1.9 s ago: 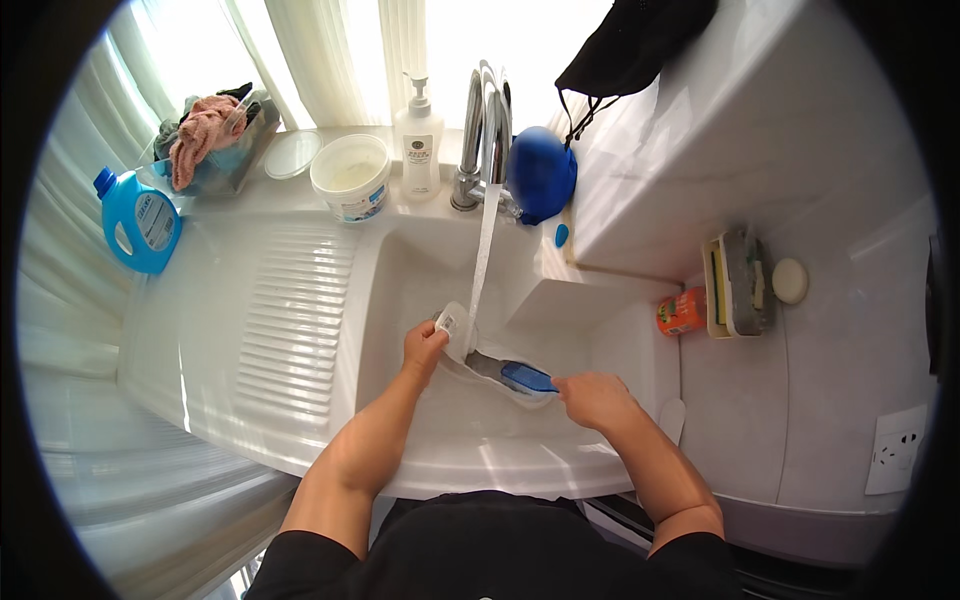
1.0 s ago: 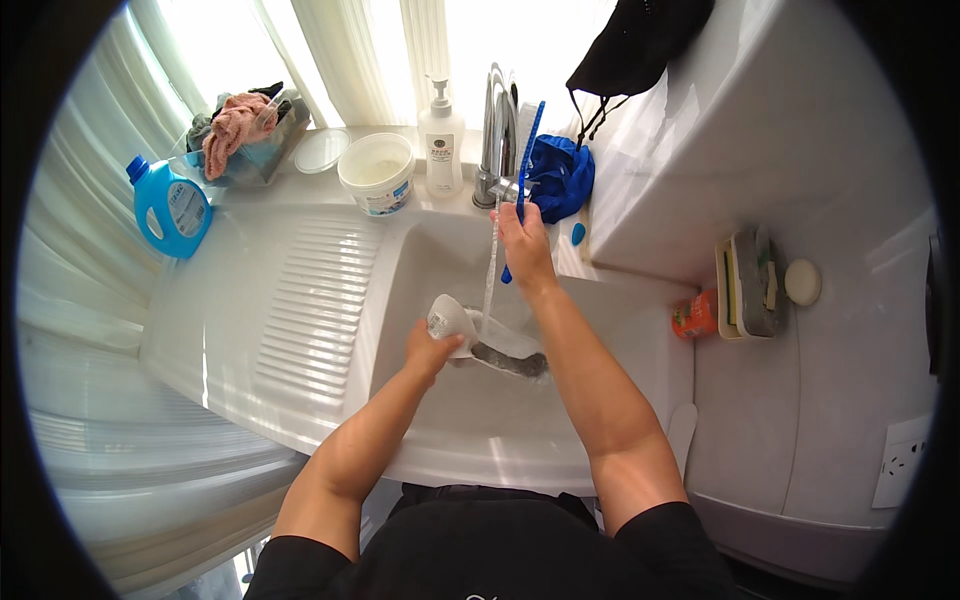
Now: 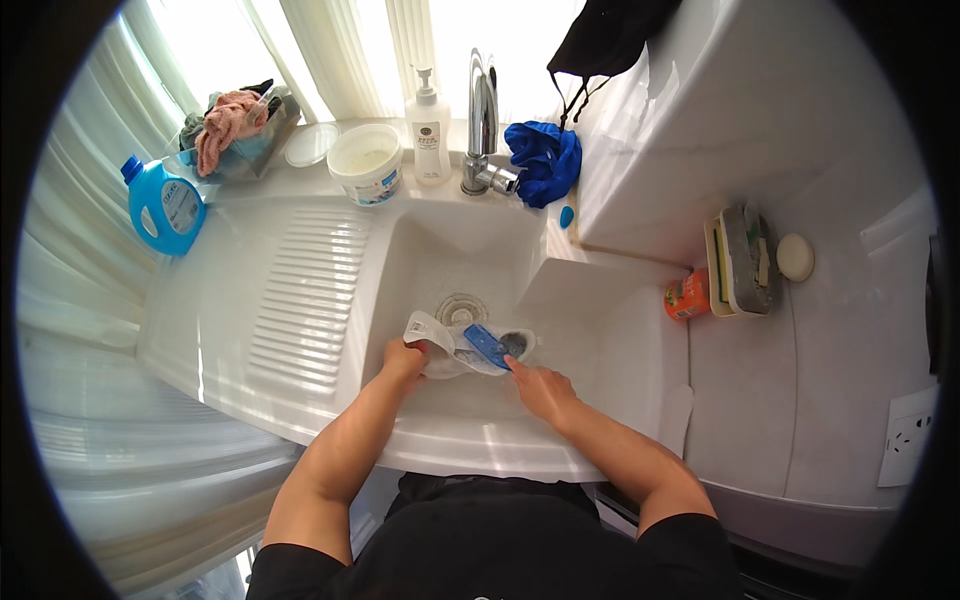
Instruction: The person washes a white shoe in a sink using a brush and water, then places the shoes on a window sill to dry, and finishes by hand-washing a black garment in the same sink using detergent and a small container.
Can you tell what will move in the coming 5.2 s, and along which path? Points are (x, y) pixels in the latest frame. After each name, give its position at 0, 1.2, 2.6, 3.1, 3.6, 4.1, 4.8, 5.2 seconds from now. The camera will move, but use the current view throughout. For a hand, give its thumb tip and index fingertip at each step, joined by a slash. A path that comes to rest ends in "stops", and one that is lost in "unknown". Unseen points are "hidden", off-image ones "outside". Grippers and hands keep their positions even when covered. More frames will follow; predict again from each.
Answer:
white shoe: (465, 352) (477, 332) (464, 344) (464, 339) (468, 323) (472, 328) (474, 341) (481, 336)
blue scrub brush: (495, 352) (526, 330) (494, 328) (488, 332) (479, 342) (474, 335) (484, 319) (507, 319)
left hand: (426, 358)/(424, 347) (428, 336)/(416, 327) (460, 392)/(478, 360) (455, 394)/(477, 359) (456, 390)/(480, 355) (451, 379)/(454, 318) (466, 383)/(464, 368) (463, 391)/(463, 349)
right hand: (514, 381)/(505, 360) (542, 348)/(536, 333) (513, 362)/(505, 340) (522, 354)/(505, 326) (514, 366)/(494, 339) (500, 360)/(483, 338) (511, 340)/(489, 322) (535, 354)/(520, 329)

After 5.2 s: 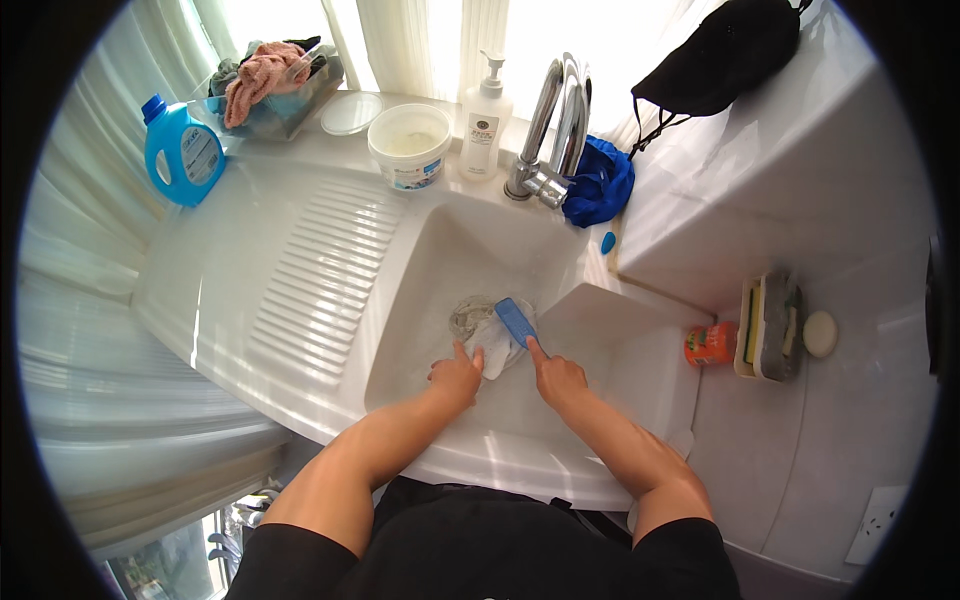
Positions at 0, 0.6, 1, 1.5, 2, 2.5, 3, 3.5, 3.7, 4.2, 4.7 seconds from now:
white shoe: (492, 342) (481, 334) (486, 338) (489, 339) (484, 339) (482, 340) (457, 322) (473, 322) stops
blue scrub brush: (522, 330) (514, 305) (520, 293) (518, 298) (528, 336) (524, 323) (484, 344) (496, 313) (489, 339) (500, 318) (497, 344)
left hand: (466, 394)/(472, 352) (475, 378)/(472, 339) (473, 385)/(471, 338) (473, 387)/(470, 338) (468, 387)/(466, 340) (467, 385)/(464, 340) (457, 380)/(440, 328) (462, 376)/(456, 339) (456, 376)/(450, 343) (458, 375)/(456, 341) (459, 374)/(456, 337)
right hand: (544, 369)/(534, 341) (516, 335)/(523, 313) (524, 317)/(526, 298) (521, 318)/(523, 301) (535, 361)/(533, 342) (530, 355)/(531, 336) (496, 372)/(492, 346) (516, 353)/(505, 320) (514, 374)/(502, 342) (517, 363)/(507, 329) (519, 385)/(505, 351)

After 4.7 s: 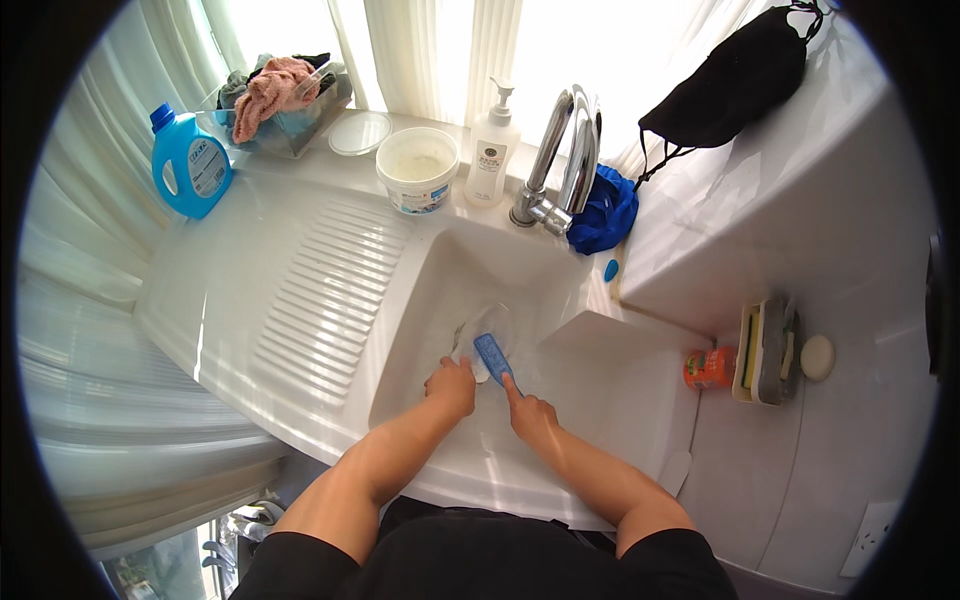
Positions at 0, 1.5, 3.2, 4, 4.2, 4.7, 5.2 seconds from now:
white shoe: (480, 345) (473, 363) (466, 335) (480, 338) (479, 346) (479, 339) (523, 352)
blue scrub brush: (499, 367) (526, 387) (540, 390) (523, 342) (515, 384) (512, 407) (534, 398)
left hand: (461, 396)/(459, 360) (480, 396)/(462, 396) (462, 354)/(455, 352) (472, 314)/(476, 325) (478, 316)/(473, 313) (484, 323)/(463, 308) (529, 337)/(508, 316)
right hand: (520, 408)/(507, 375) (533, 413)/(531, 389) (542, 415)/(542, 399) (513, 374)/(528, 345) (507, 384)/(511, 364) (531, 418)/(523, 406) (539, 417)/(535, 399)

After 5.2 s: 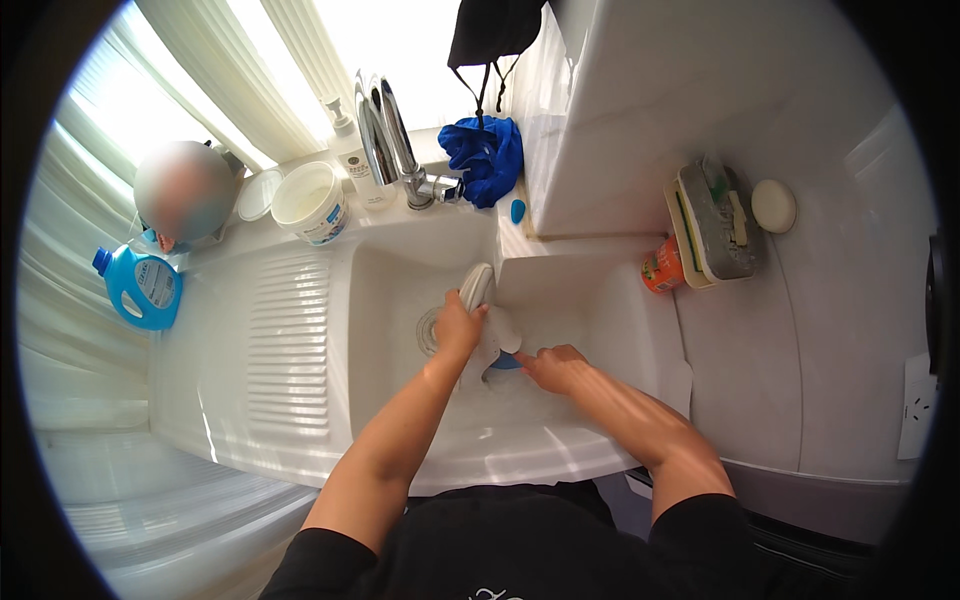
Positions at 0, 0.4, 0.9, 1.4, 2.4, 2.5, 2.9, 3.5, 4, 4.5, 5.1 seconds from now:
white shoe: (483, 322) (457, 328) (440, 327) (444, 365) (432, 352) (441, 353) (416, 348) (467, 359) (430, 362) (441, 323) (448, 320)
blue scrub brush: (511, 361) (494, 374) (487, 358) (503, 363) (501, 337) (503, 366) (511, 353) (557, 345) (511, 363) (513, 352) (444, 370)
left hand: (482, 306)/(455, 294) (457, 304)/(432, 291) (442, 349)/(414, 315) (430, 404)/(425, 367) (411, 380)/(419, 366) (414, 379)/(421, 361) (366, 366)/(395, 361) (468, 365)/(453, 352) (486, 319)/(499, 334) (430, 314)/(443, 308) (429, 321)/(449, 308)
right hand: (523, 378)/(515, 362) (516, 374)/(508, 359) (502, 369)/(496, 353) (515, 380)/(513, 366) (524, 363)/(511, 341) (523, 378)/(512, 361) (526, 358)/(523, 363) (560, 358)/(560, 362) (520, 376)/(517, 385) (519, 383)/(518, 369) (474, 394)/(477, 367)

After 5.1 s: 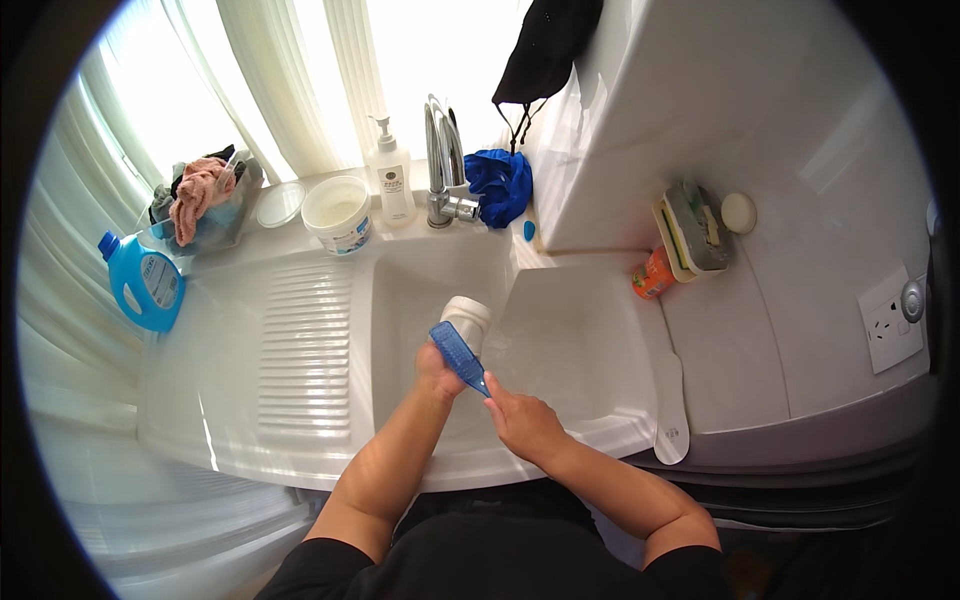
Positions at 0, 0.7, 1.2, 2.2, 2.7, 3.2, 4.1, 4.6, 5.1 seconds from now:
white shoe: (463, 330) (426, 329) (451, 340) (475, 384) (455, 380) (461, 381) (477, 412) (470, 390) (455, 398)
blue scrub brush: (468, 369) (460, 360) (532, 351) (478, 350) (469, 342) (521, 359) (494, 367) (537, 354) (501, 372)
left hand: (445, 330)/(464, 319) (398, 325)/(413, 316) (403, 335)/(418, 328) (468, 370)/(463, 347) (449, 358)/(442, 354) (457, 367)/(454, 364) (477, 394)/(471, 394) (468, 383)/(460, 384) (477, 358)/(474, 368)
right hand: (497, 389)/(497, 366) (488, 379)/(485, 361) (534, 368)/(535, 371) (492, 366)/(492, 353) (491, 355)/(493, 341) (541, 367)/(538, 356) (516, 376)/(514, 372) (544, 369)/(545, 364) (514, 385)/(511, 376)

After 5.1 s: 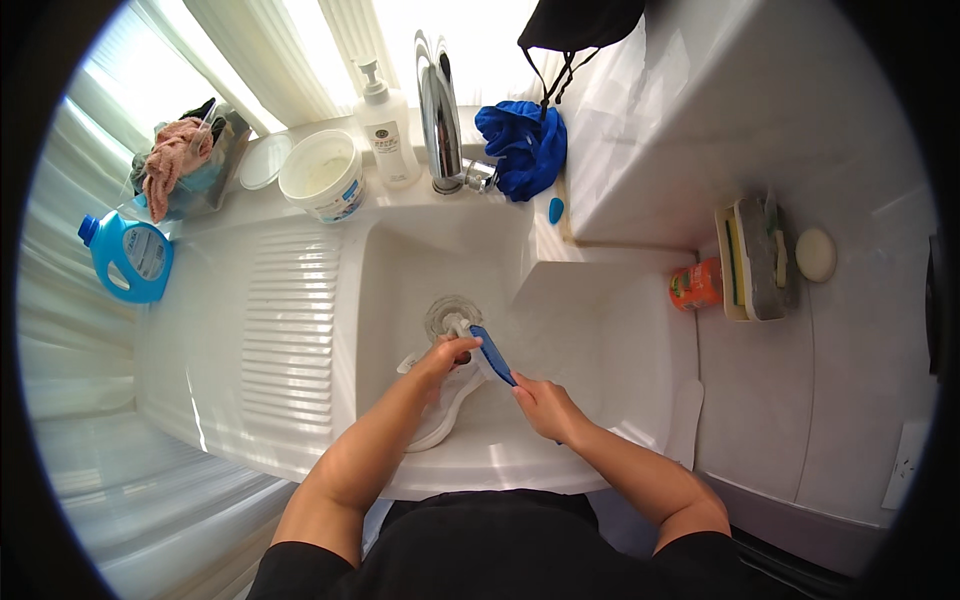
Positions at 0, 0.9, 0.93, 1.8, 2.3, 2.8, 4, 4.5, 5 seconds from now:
white shoe: (449, 387) (463, 373) (466, 374) (448, 363) (437, 291) (452, 350) (467, 346) (469, 356) (464, 343)
blue scrub brush: (501, 366) (494, 331) (495, 318) (508, 349) (478, 324) (555, 360) (577, 352) (522, 393) (579, 355)
left hand: (477, 345)/(473, 353) (460, 313)/(472, 313) (462, 315)/(474, 316) (427, 307)/(436, 308) (401, 281)/(417, 270) (419, 313)/(432, 312) (478, 395)/(484, 371) (473, 359)/(485, 359) (464, 340)/(471, 345)
right hand: (514, 384)/(513, 369) (503, 363)/(508, 345) (502, 356)/(507, 338) (521, 374)/(523, 357) (487, 363)/(493, 332) (556, 376)/(559, 359) (580, 370)/(584, 359) (541, 414)/(535, 396) (580, 369)/(583, 349)

